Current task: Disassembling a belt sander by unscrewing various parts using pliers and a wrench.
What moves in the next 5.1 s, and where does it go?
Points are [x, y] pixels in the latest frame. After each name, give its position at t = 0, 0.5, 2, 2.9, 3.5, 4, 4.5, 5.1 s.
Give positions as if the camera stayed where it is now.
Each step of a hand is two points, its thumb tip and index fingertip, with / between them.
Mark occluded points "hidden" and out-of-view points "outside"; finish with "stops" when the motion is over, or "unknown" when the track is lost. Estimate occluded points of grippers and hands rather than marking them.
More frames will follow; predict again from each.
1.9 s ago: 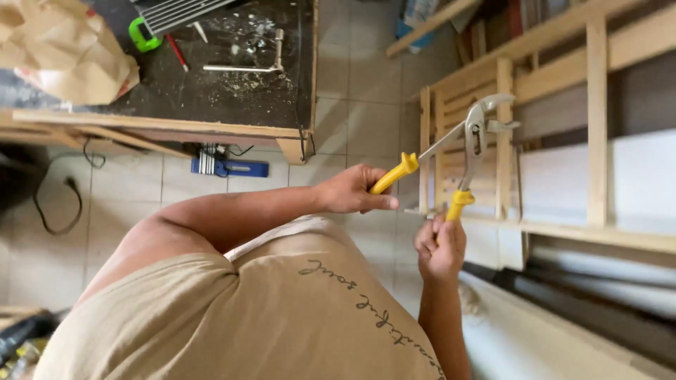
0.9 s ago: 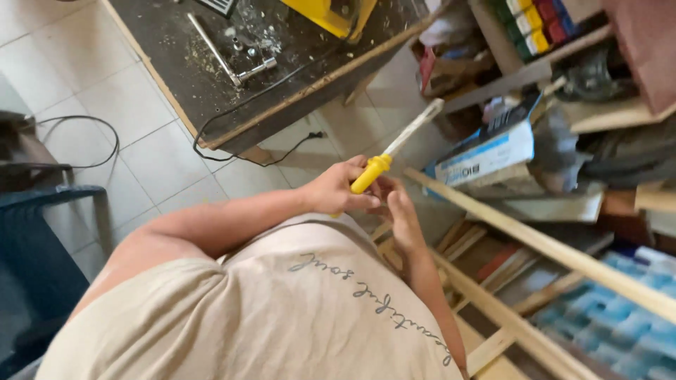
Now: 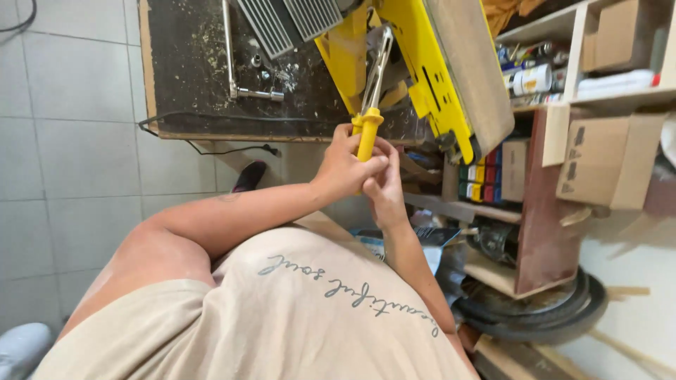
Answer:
yellow-handled groove-joint pliers: [370, 108] [383, 90] [381, 81] [384, 82] [382, 78] [382, 79] stops
left hand: [388, 161]/[382, 146] [416, 137]/[409, 108] [419, 114]/[391, 97] [414, 122]/[395, 96] [420, 121]/[399, 106] [419, 123]/[400, 112] [426, 117]/[407, 114] [418, 130]/[396, 105]
right hand: [369, 178]/[373, 143] [391, 160]/[389, 132] [392, 144]/[391, 117] [388, 129]/[379, 114] [392, 135]/[375, 128] [394, 135]/[377, 132] [403, 137]/[385, 131] [390, 147]/[382, 136]

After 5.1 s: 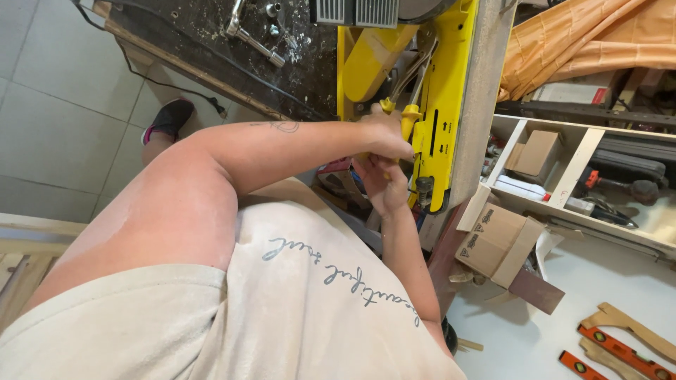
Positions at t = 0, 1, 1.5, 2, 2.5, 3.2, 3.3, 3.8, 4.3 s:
yellow-handled groove-joint pliers: [402, 101] [393, 102] [399, 101] [406, 99] [413, 96] [399, 101] [391, 103] [389, 124] [398, 141]
left hand: [413, 161]/[397, 127] [393, 154]/[387, 121] [396, 154]/[386, 129] [414, 156]/[398, 135] [426, 159]/[411, 141] [411, 156]/[391, 129] [406, 159]/[386, 128] [371, 166]/[374, 159] [382, 193]/[379, 164]
right hand: [381, 164]/[378, 151] [362, 154]/[361, 141] [370, 164]/[367, 143] [386, 164]/[375, 149] [396, 164]/[385, 153] [364, 157]/[377, 136] [362, 158]/[369, 143] [372, 192]/[369, 187] [395, 171]/[372, 166]

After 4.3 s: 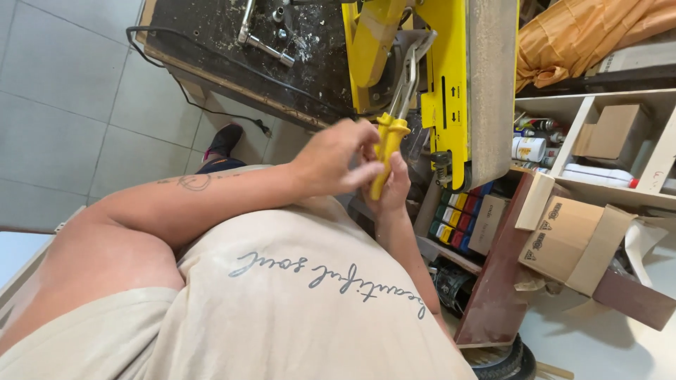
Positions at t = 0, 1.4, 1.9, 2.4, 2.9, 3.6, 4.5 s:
yellow-handled groove-joint pliers: [395, 116] [402, 77] [408, 67] [409, 73] [408, 70] [406, 66] [413, 60]
left hand: [381, 169]/[376, 140] [394, 99]/[390, 109] [399, 92]/[397, 104] [412, 100]/[405, 107] [404, 124]/[399, 116] [412, 120]/[395, 105] [422, 117]/[401, 100]
right hand: [396, 147]/[373, 146] [413, 104]/[422, 112] [423, 85]/[433, 88] [419, 92]/[426, 90] [387, 136]/[444, 105] [378, 144]/[432, 106] [445, 108]/[447, 96]

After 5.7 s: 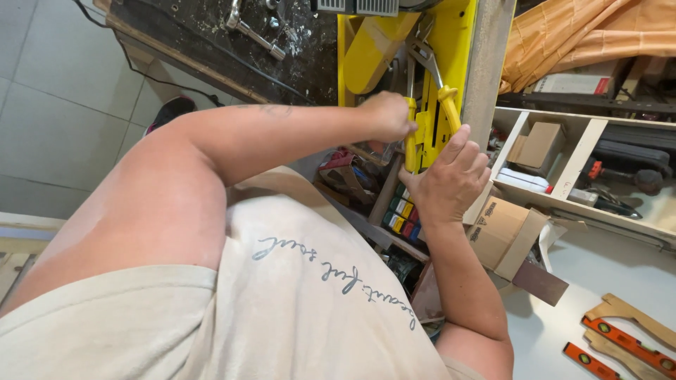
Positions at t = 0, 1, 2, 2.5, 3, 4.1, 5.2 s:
yellow-handled groove-joint pliers: [429, 93] [435, 94] [442, 86] [441, 93] [445, 97] [380, 152] [402, 124]
left hand: [417, 135]/[403, 132] [421, 151]/[487, 135] [428, 143]/[505, 117] [435, 139]/[494, 132] [429, 151]/[429, 97] [386, 207]/[375, 175] [383, 163]/[374, 156]
right hand: [410, 163]/[469, 126] [418, 168]/[472, 146] [435, 170]/[493, 131] [509, 154]/[469, 143] [495, 158]/[474, 159] [354, 177]/[342, 176] [370, 170]/[361, 166]

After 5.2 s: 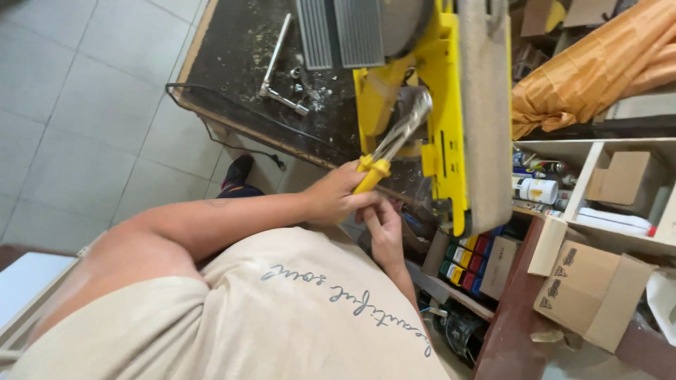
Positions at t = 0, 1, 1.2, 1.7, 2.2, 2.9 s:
yellow-handled groove-joint pliers: [382, 156] [252, 43] [252, 42] [227, 37] [227, 37] hidden
left hand: [377, 195]/[373, 190] [244, 70]/[245, 66] [252, 70]/[248, 61] [122, 94]/[114, 79] outside outside
right hand: [368, 202]/[360, 200] [312, 199]/[312, 200] [293, 188]/[291, 187] [124, 98]/[132, 98] outside outside

